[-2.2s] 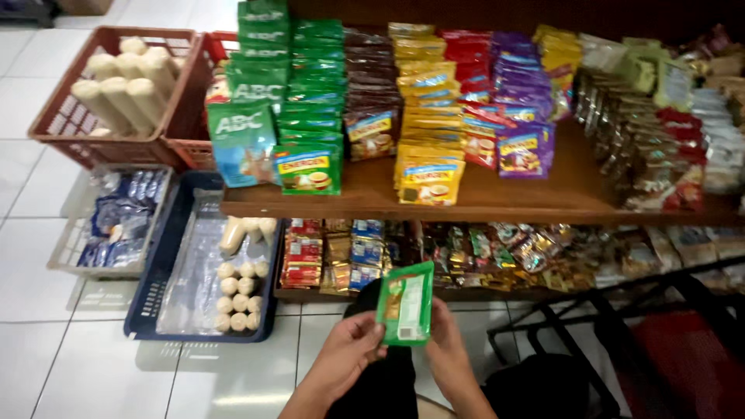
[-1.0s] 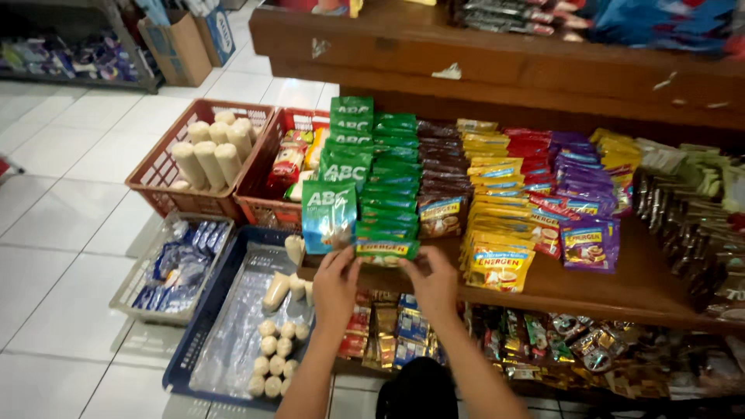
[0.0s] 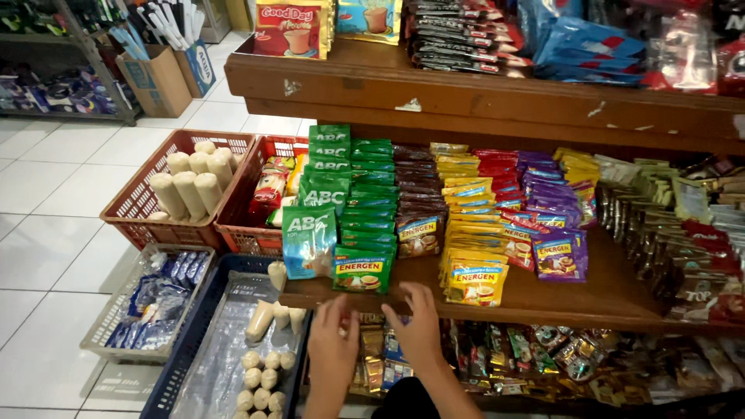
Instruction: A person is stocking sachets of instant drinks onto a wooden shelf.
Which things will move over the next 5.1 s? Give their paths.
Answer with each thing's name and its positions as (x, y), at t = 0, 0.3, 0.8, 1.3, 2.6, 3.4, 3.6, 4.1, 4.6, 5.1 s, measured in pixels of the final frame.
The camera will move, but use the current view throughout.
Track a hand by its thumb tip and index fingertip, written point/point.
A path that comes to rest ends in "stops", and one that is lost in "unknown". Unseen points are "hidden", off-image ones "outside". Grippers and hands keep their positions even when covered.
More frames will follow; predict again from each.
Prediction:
green Energen sachet: hidden hidden outside outside outside outside outside outside (580, 413) (521, 405)
left hand: (354, 314)/(346, 298) (413, 369)/(419, 354) outside outside outside outside outside outside (568, 418)/(560, 391) outside/(497, 402)
right hand: (386, 306)/(398, 286) (421, 363)/(421, 344) outside outside outside outside outside outside outside outside

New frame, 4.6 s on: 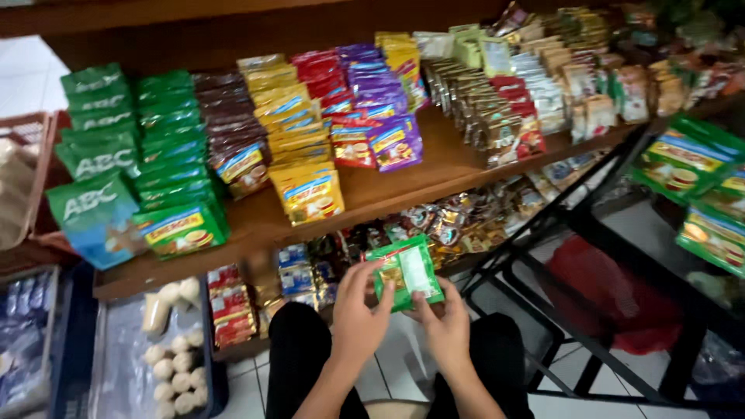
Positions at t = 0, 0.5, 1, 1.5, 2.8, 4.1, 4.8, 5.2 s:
green Energen sachet: (404, 274) (366, 287) (334, 287) (319, 303) (182, 236) (176, 238) stops
left hand: (390, 282)/(386, 263) (363, 309)/(354, 292) (331, 309)/(324, 293) (304, 329)/(319, 317) (177, 259)/(161, 266) (240, 292)/(236, 286) (495, 285)/(498, 275) (693, 257)/(696, 248)
right hand: (417, 292)/(425, 278) (406, 296)/(398, 291) (372, 293)/(378, 280) (311, 322)/(309, 288) (207, 237)/(219, 219) (252, 287)/(246, 272) (503, 283)/(499, 263) (743, 248)/outside

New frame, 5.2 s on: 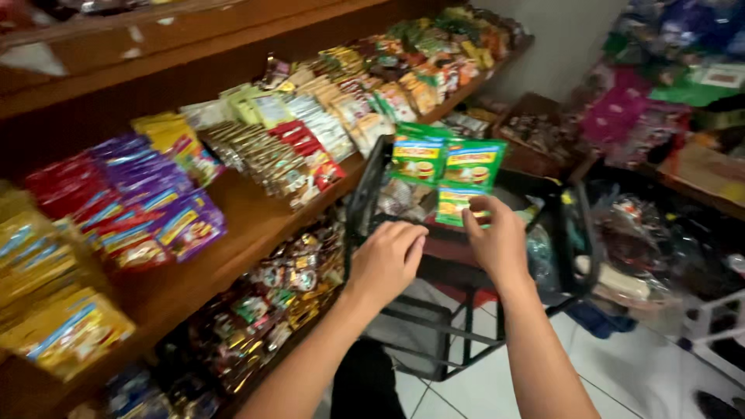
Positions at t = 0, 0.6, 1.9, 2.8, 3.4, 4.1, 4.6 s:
green Energen sachet: (459, 207) (460, 205) (388, 245) (257, 395) (233, 411) (238, 413) outside
left hand: (423, 241)/(426, 232) (436, 217)/(435, 211) (372, 269)/(375, 255) (251, 414)/(250, 399) outside/(220, 418) outside outside
right hand: (465, 213)/(471, 203) (476, 214)/(491, 199) (410, 264)/(417, 236) (274, 394)/(287, 360) (272, 393)/(270, 377) (266, 393)/(245, 391) outside/(175, 402)

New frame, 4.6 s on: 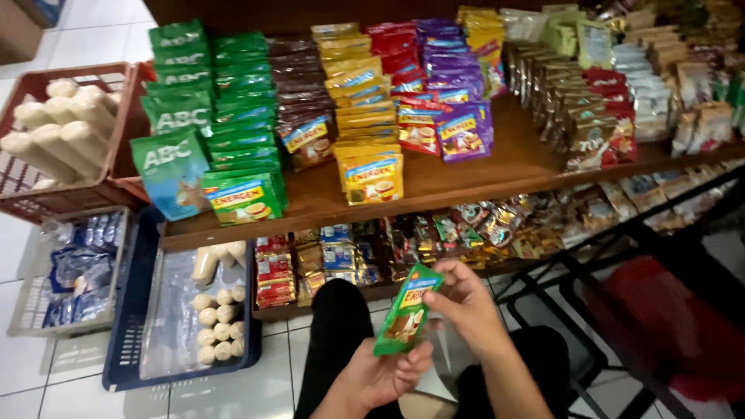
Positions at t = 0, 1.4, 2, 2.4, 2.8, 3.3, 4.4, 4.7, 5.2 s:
green Energen sachet: (407, 310) (306, 125) (311, 151) (309, 145) (313, 147) (315, 142) (308, 147) stops
left hand: (406, 342)/(440, 331) (321, 226)/(328, 215) (322, 187)/(308, 161) (337, 201)/(331, 173) (344, 213)/(330, 195) (342, 202)/(313, 177) (536, 304)/(526, 303) outside outside
right hand: (426, 296)/(434, 277) (318, 113)/(317, 109) (323, 135)/(316, 133) (312, 167)/(308, 164) (300, 179)/(304, 163) (301, 177)/(307, 153) (538, 282)/(544, 259) outside outside

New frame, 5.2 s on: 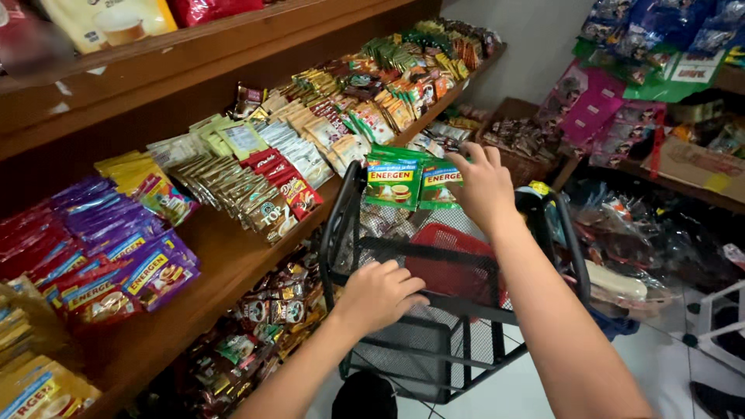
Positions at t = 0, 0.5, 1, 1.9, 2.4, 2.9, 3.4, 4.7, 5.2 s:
green Energen sachet: (443, 184) (446, 200) (434, 207) (315, 306) outside outside outside outside outside
left hand: (427, 299)/(418, 288) (431, 299)/(414, 292) (429, 297)/(415, 289) (289, 331)/(295, 319) outside outside outside outside outside
right hand: (450, 188)/(449, 159) (443, 185)/(448, 178) (439, 191)/(443, 188) (303, 270)/(298, 258) (194, 400)/(197, 394) outside outside outside outside

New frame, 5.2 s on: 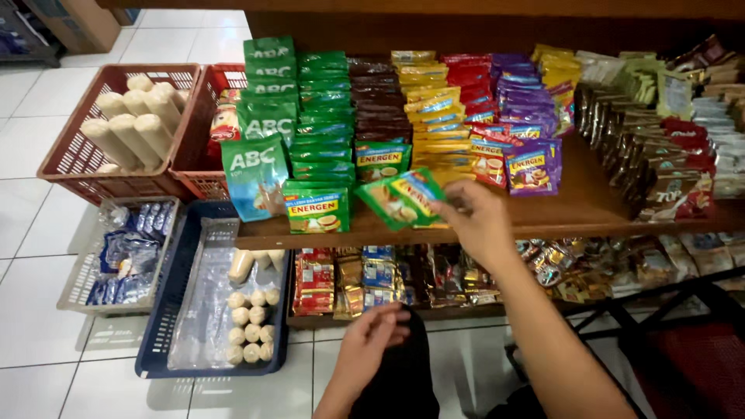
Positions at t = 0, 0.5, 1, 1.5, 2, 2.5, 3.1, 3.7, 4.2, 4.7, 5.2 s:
green Energen sachet: (404, 198) (385, 146) (379, 165) (375, 163) (375, 161) (383, 161) (391, 171) (391, 171) hidden hidden hidden
left hand: (391, 314)/(401, 305) (400, 230)/(401, 212) (397, 209)/(394, 190) (403, 209)/(390, 190) (398, 201)/(388, 183) (396, 207)/(397, 194) (522, 313)/(528, 306) outside outside outside outside
right hand: (434, 208)/(441, 200) (404, 142)/(405, 136) (392, 159)/(392, 151) (388, 163)/(387, 146) (390, 160)/(390, 142) (396, 177)/(397, 157) (525, 315)/(520, 298) outside outside outside outside

